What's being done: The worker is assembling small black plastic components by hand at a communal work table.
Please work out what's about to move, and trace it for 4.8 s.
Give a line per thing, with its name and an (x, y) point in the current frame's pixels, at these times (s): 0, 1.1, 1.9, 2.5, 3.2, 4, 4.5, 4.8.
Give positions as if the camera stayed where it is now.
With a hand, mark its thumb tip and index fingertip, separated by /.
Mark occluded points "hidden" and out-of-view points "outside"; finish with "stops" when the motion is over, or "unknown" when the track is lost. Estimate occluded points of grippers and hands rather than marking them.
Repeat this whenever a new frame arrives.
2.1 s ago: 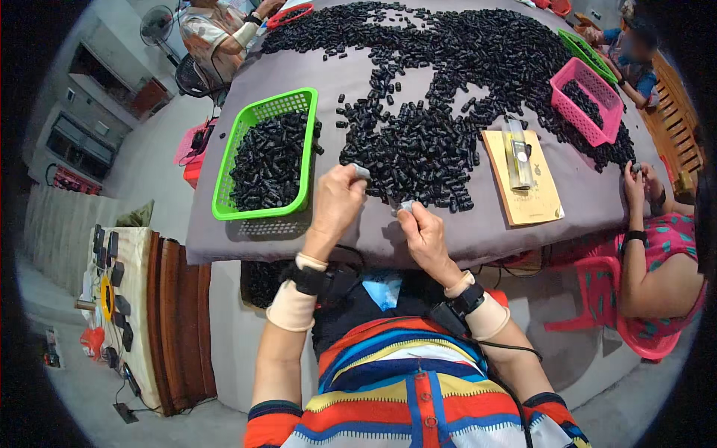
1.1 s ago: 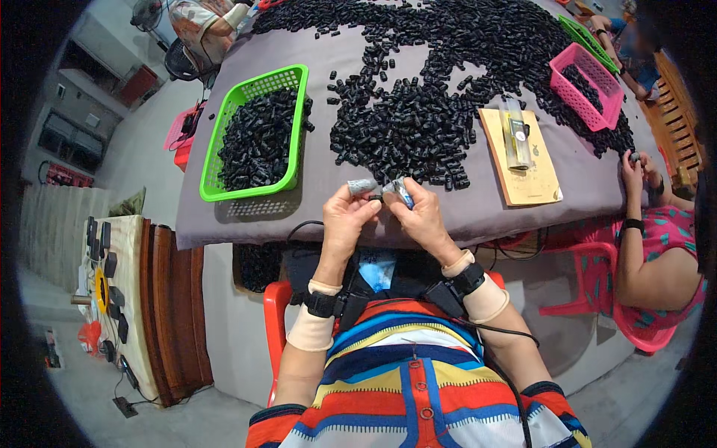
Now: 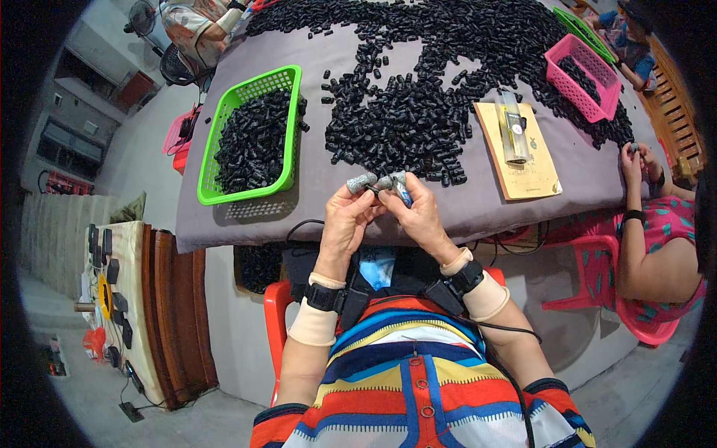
small blue-handled trimming blade: (399, 190) (393, 195) (388, 201) (373, 199) (369, 199) stops

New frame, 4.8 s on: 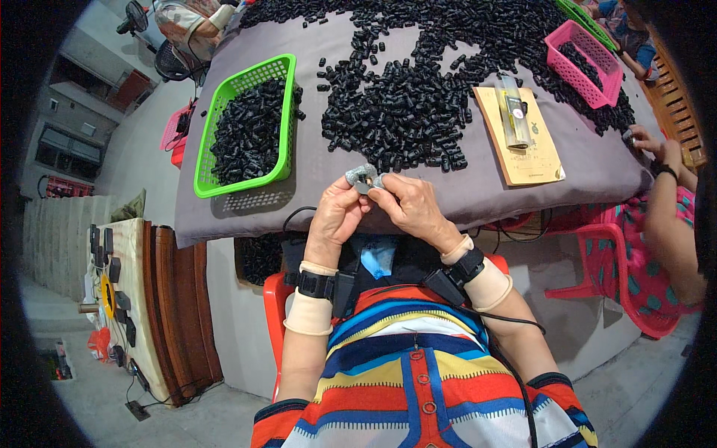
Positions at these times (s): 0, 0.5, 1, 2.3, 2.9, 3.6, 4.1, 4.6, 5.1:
small blue-handled trimming blade: (364, 188) (364, 187) hidden (362, 184) (385, 179) (381, 181) (399, 174) (396, 175) (387, 168)
small black plastic component: (364, 179) (364, 178) (366, 178) (364, 176) (276, 146) hidden hidden hidden hidden
small black plastic component: hidden hidden hidden hidden hidden (331, 144) (375, 175) (379, 168) (374, 172)
left hand: (359, 183)/(365, 170) (360, 184)/(366, 171) (361, 183)/(367, 172) (360, 182)/(367, 170) (280, 148)/(274, 133) (335, 151)/(327, 137) (376, 184)/(372, 165) (370, 172)/(370, 159) (365, 171)/(370, 162)

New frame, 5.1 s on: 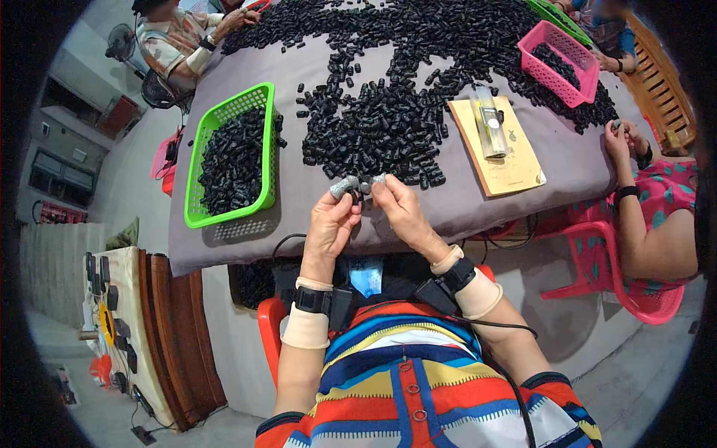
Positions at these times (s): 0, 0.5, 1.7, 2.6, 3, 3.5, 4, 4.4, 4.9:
small blue-handled trimming blade: (367, 190) (352, 204) hidden (349, 203) (349, 206) (348, 203) (364, 196) stops
left hand: (347, 194)/(351, 185) (343, 198)/(346, 182) (344, 201)/(350, 186) (346, 201)/(351, 189) (345, 202)/(350, 190) (343, 202)/(349, 188) (232, 169)/(224, 158) (326, 172)/(321, 165) (330, 165)/(316, 161)
right hand: (372, 188)/(379, 197) (361, 209)/(372, 209) unknown

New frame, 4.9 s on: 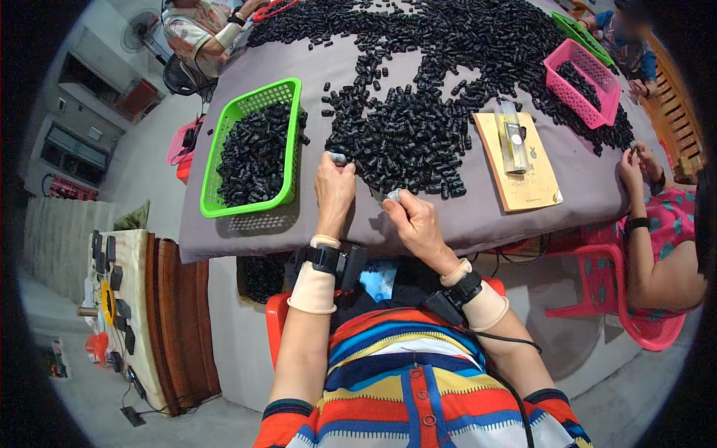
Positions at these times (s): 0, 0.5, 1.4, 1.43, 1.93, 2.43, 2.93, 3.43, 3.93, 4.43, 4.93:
small blue-handled trimming blade: (384, 202) (386, 202) (388, 202) (387, 202) (369, 205) (367, 205) (366, 205) (366, 204) (366, 208) (368, 204) (387, 201)
small black plastic component: hidden (349, 173) (377, 199) (376, 199) (368, 196) (367, 196) (367, 197) (367, 196) (368, 198) (369, 196) (358, 200)
left hand: (351, 167)/(336, 162) (349, 176)/(345, 167) (373, 200)/(375, 187) (371, 200)/(373, 187) (363, 203)/(367, 187) (360, 202)/(368, 188) (364, 203)/(369, 189) (364, 203)/(371, 189) (364, 205)/(370, 191) (367, 201)/(373, 191) (355, 197)/(358, 185)
right hand: (386, 203)/(398, 211) (385, 204)/(396, 210) (393, 194)/(402, 206) (393, 195)/(401, 206) (379, 211)/(389, 214) (377, 211)/(386, 214) (376, 211)/(386, 216) (373, 211)/(385, 215) (374, 213)/(386, 216) (374, 212)/(387, 214) (389, 200)/(398, 210)

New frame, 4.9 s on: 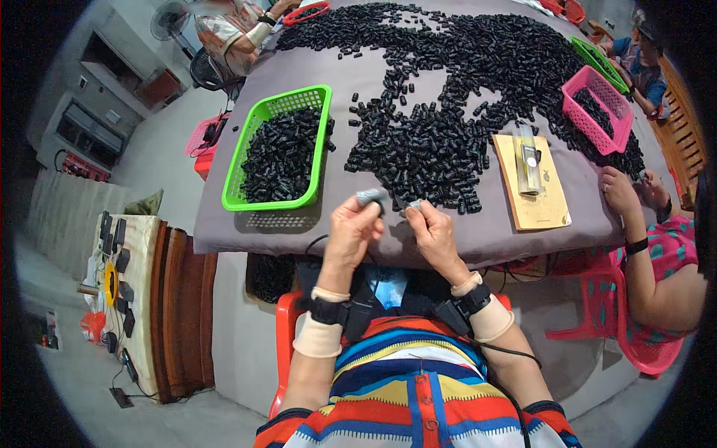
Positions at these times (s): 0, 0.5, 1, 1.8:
left hand: (376, 204)/(379, 193) (365, 187)/(367, 172) (400, 208)/(389, 201) (386, 211)/(384, 200)
right hand: (408, 209)/(416, 220) (408, 208)/(417, 218) (425, 193)/(422, 215) (422, 196)/(421, 217)

